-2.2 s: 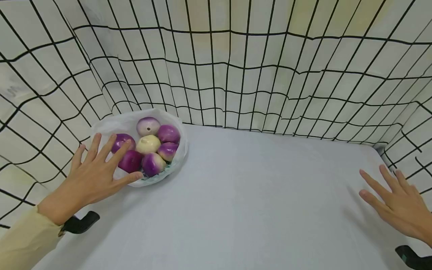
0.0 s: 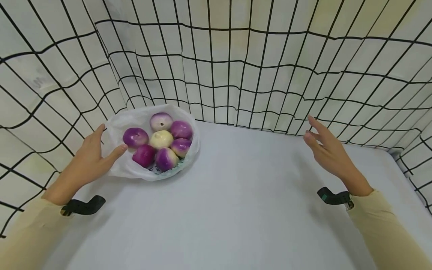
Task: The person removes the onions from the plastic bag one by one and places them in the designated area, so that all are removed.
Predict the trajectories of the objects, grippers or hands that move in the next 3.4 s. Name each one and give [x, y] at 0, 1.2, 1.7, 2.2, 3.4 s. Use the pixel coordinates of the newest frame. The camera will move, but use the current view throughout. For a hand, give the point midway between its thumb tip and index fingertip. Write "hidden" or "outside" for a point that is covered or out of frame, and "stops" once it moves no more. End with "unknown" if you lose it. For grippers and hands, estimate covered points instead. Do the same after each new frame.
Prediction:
white plastic bag: [154, 143] [154, 143] [154, 143] [155, 142] [163, 144]
right hand: [296, 125] [222, 121] [200, 124] [188, 122] [199, 128]

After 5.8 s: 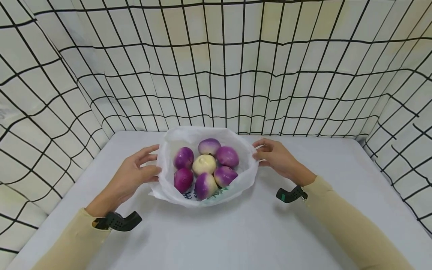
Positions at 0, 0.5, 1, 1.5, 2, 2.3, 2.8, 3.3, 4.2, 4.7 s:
white plastic bag: [205, 167] [209, 169] [218, 175] [228, 183] [233, 188] [228, 189] [228, 189] [228, 189] [225, 190] [224, 190]
purple and white onion: [225, 176] [229, 179] [238, 185] [249, 195] [253, 199] stops
purple and white onion: [206, 186] [207, 187] [214, 193] [224, 202] [229, 207] stops
left hand: [153, 156] [157, 159] [166, 164] [173, 171] [178, 172] [177, 164] [177, 151] [178, 155] stops
right hand: [243, 152] [250, 157] [262, 164] [274, 174] [281, 176] [279, 164] [257, 170] [249, 185] [245, 196] [243, 201]

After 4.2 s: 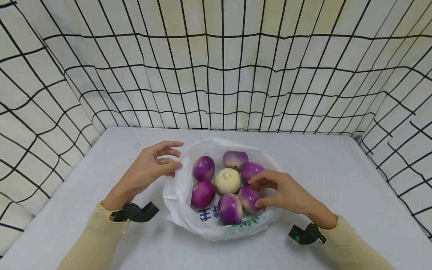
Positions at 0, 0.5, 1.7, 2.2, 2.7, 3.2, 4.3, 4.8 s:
purple and white onion: [252, 199] [250, 199] [249, 198] [253, 194] [260, 183] [273, 170] [297, 151] [302, 152]
right hand: [244, 194] [242, 200] [241, 198] [245, 192] [254, 183] [267, 170] [290, 151] [294, 151]

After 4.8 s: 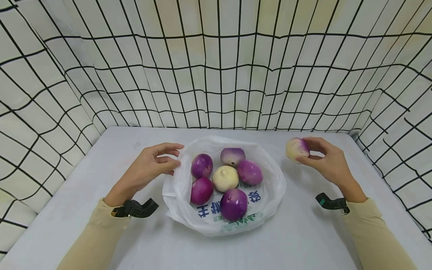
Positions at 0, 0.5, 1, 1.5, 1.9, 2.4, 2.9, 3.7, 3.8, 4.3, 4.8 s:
purple and white onion: [298, 149] [300, 152] [301, 155] [298, 157] [296, 158] [292, 159] [285, 160] stops
right hand: [291, 149] [293, 152] [292, 154] [290, 155] [287, 156] [286, 158] [288, 156] [275, 157] [273, 158] [258, 170] [242, 187]

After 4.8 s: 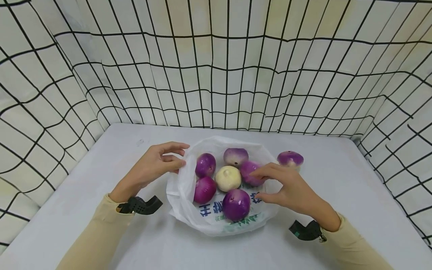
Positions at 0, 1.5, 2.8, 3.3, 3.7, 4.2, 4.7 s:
purple and white onion: [236, 205] [236, 205] [246, 190] [263, 173] [280, 160] [300, 148] [312, 145]
right hand: [246, 187] [229, 208] [243, 190] [260, 174] [277, 163] [296, 150] [306, 146]

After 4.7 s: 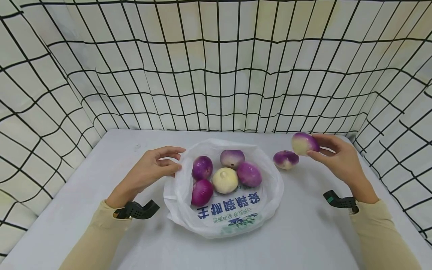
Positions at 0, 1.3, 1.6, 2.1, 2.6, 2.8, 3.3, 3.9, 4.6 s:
purple and white onion: [305, 144] [313, 154] [312, 156] [310, 159] [309, 160] [308, 161] [305, 169] stops
right hand: [300, 145] [307, 154] [306, 156] [305, 158] [304, 158] [304, 158] [306, 154] [299, 151] [270, 161]

